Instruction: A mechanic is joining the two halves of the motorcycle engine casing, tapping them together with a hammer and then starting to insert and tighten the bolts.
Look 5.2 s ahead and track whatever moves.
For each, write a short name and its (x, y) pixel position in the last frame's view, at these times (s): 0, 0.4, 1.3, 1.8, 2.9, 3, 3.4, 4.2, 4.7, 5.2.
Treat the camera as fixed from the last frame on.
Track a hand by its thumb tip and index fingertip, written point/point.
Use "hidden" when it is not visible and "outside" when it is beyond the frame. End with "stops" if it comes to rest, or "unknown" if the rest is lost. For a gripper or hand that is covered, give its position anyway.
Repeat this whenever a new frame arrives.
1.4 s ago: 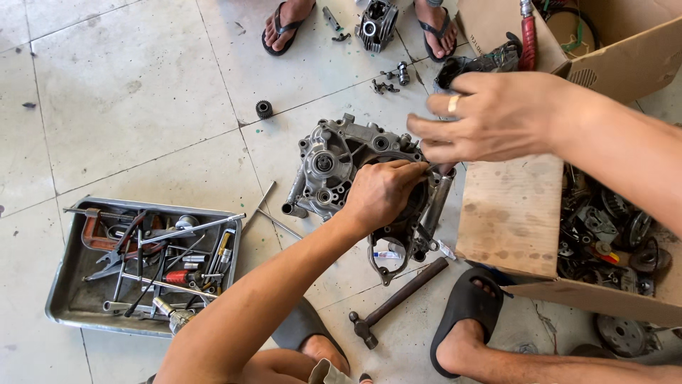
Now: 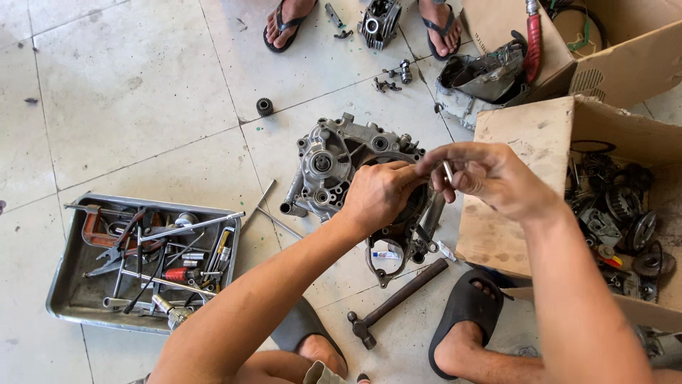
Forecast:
L-shaped metal socket wrench: (448, 172) (434, 160) (445, 147) (449, 149) (450, 172) (432, 180) (435, 165) (507, 140) (639, 202) (595, 279)
left hand: (420, 180)/(425, 179) (415, 185)/(420, 183) (417, 184)/(427, 179) (428, 186)/(426, 173) (420, 182)/(427, 176) (418, 182)/(425, 176) (417, 183)/(422, 180) (401, 194)/(404, 180) (399, 209)/(401, 182) (404, 201)/(407, 172)
right hand: (448, 189)/(428, 168) (414, 162)/(432, 162) (432, 150)/(425, 143) (432, 174)/(468, 156) (454, 194)/(432, 178) (437, 199)/(434, 180) (415, 176)/(431, 165) (518, 142)/(507, 137) (649, 217)/(639, 198) (520, 342)/(526, 349)

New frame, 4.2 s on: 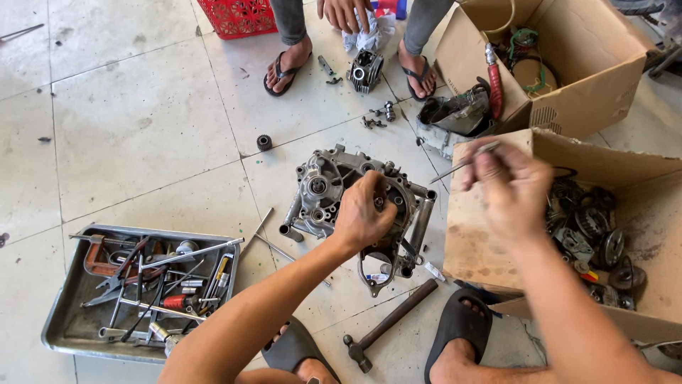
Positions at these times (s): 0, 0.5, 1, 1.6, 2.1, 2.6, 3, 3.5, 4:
L-shaped metal socket wrench: (469, 161) (581, 209) (564, 285) (553, 339) (553, 339) hidden hidden hidden hidden
open cardboard box of engine parts: (581, 229) (581, 229) (581, 229) (583, 235) (569, 236) (543, 232) (551, 230) (558, 225) (558, 217)
silver toothed clutch pressure plate: hidden hidden (545, 258) (545, 258) (545, 258) (545, 258) (545, 258) (515, 243) (534, 251)
left hand: (388, 212)/(389, 199) (386, 225)/(387, 200) (390, 217)/(392, 192) (555, 324)/(555, 289) (523, 305)/(513, 291) (518, 240)/(508, 233) (478, 178)/(467, 157) (482, 174)/(472, 157) (483, 171)/(475, 154)
right hand: (475, 161)/(467, 157) (586, 219)/(577, 205) (511, 357)/(517, 364) (604, 335)/(613, 312) (586, 345)/(598, 332) (537, 327)/(556, 323) (495, 255)/(497, 250) (492, 268)/(485, 254) (500, 257)/(494, 252)

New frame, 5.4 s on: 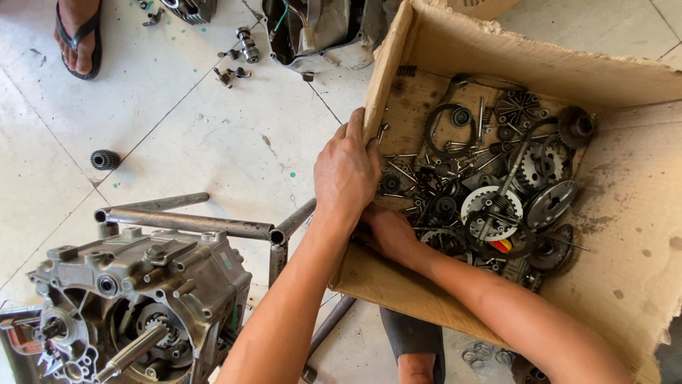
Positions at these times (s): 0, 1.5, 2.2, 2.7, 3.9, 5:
left hand: (376, 149)/(361, 116) (376, 150)/(362, 118) (179, 237)/(202, 200) (134, 273)/(150, 251) (100, 345)/(93, 333) outside
right hand: (362, 236)/(358, 226) (392, 204)/(390, 200) (234, 259)/(225, 241) (171, 289)/(153, 296) (452, 235)/(454, 216) (428, 231)/(422, 220)

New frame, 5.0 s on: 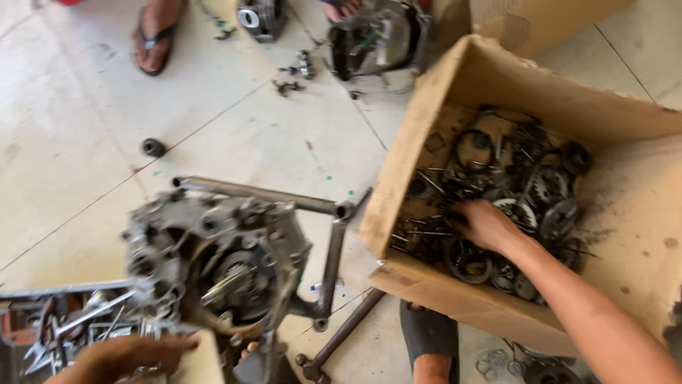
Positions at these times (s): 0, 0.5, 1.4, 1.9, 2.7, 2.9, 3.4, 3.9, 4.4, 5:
bunch of steel bolts: hidden hidden hidden (459, 175) (460, 204) (459, 204) (437, 162) (428, 164) (441, 165) (457, 178)
left hand: (186, 364)/(210, 335) (436, 167)/(443, 171) (433, 119)/(432, 113) (463, 183)/(473, 173) (463, 204)/(458, 192) (465, 202)/(460, 190) (442, 161)/(436, 144) (426, 157)/(423, 145) (445, 166)/(440, 146) (466, 180)/(465, 157)
right hand: (451, 229)/(444, 220) (419, 221)/(417, 221) (418, 215)/(419, 220) (422, 224)/(417, 226) (471, 202)/(474, 164) (470, 202)/(471, 165) (451, 199)/(446, 196) (453, 190)/(452, 189) (446, 167)/(444, 163) (483, 180)/(486, 163)

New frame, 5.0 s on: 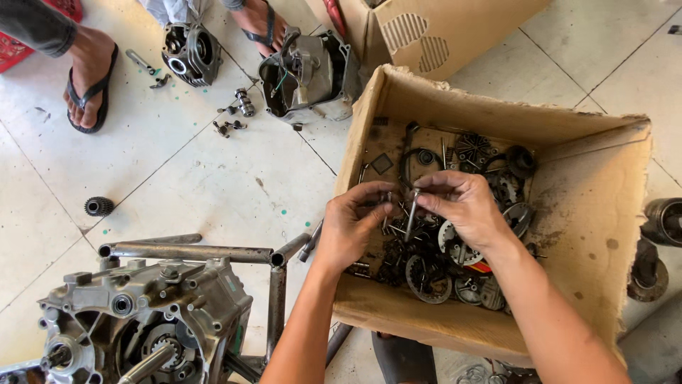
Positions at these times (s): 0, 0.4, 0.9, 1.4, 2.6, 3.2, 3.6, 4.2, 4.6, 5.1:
bunch of steel bolts: (388, 210) (400, 219) (365, 216) (353, 212) (396, 228) (393, 220) (400, 239) stops
silver toothed clutch pressure plate: (461, 242) (461, 242) (461, 242) (461, 242) (461, 242) (461, 242) (464, 237) (398, 167) stops
round ribbed metal clutch hub: (505, 189) (505, 189) (505, 189) (505, 189) (505, 189) (505, 189) (505, 189) (505, 195) (506, 199) (506, 204)
round gray metal cover plate: (518, 221) (518, 221) (518, 221) (518, 221) (518, 221) (518, 221) (516, 217) (478, 184) (464, 152) (464, 152)
long dark gear shift shaft: (472, 200) (472, 200) (472, 200) (472, 200) (472, 200) (472, 200) (476, 215) (447, 144) stops
left hand: (395, 212)/(393, 189) (404, 218)/(400, 197) (356, 203)/(350, 194) (353, 204)/(346, 198) (401, 227)/(393, 206) (402, 221)/(399, 197) (404, 241)/(402, 223) (402, 240)/(399, 221) stops
right hand: (417, 207)/(418, 190) (413, 211)/(415, 196) (387, 211)/(382, 202) (374, 209)/(364, 202) (410, 222)/(408, 209) (515, 222)/(523, 207) (469, 238)/(499, 233) (460, 165)/(465, 149) (497, 197)/(520, 201) (487, 206)/(501, 221)

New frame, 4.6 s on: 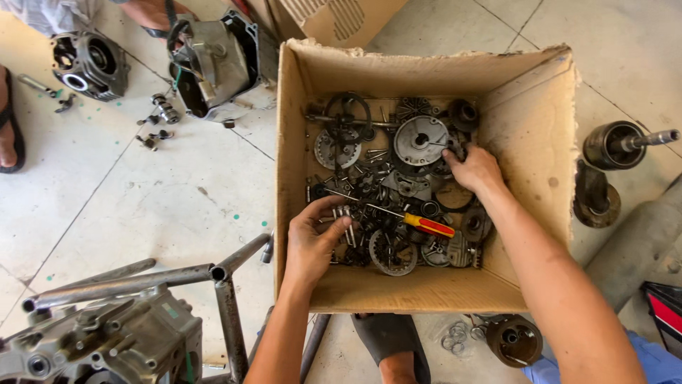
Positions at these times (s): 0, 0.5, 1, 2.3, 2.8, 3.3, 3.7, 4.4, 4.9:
bunch of steel bolts: (345, 224) (343, 222) (336, 218) (349, 239) (350, 238) (350, 237) (351, 237) (351, 239) hidden
silver toothed clutch pressure plate: (337, 147) (337, 147) (337, 147) (337, 147) (337, 147) (337, 147) (347, 154) (361, 143) (233, 176)
round ribbed metal clutch hub: (447, 160) (450, 162) (418, 144) (218, 191) (174, 195) (139, 197) stops
left hand: (349, 224)/(340, 203) (350, 228)/(341, 203) (343, 222)/(330, 200) (357, 248)/(366, 230) (359, 250)/(370, 234) (349, 251)/(360, 234) (349, 252)/(360, 236) (351, 255)/(361, 236) (363, 245)/(355, 240)
right hand: (441, 157)/(465, 156) (433, 168)/(450, 179) (351, 178)/(350, 165) (219, 227)/(227, 180) (193, 214)/(192, 186) (351, 158)/(360, 158) (366, 156)/(373, 152) (367, 169)/(372, 160) (234, 194)/(246, 193)

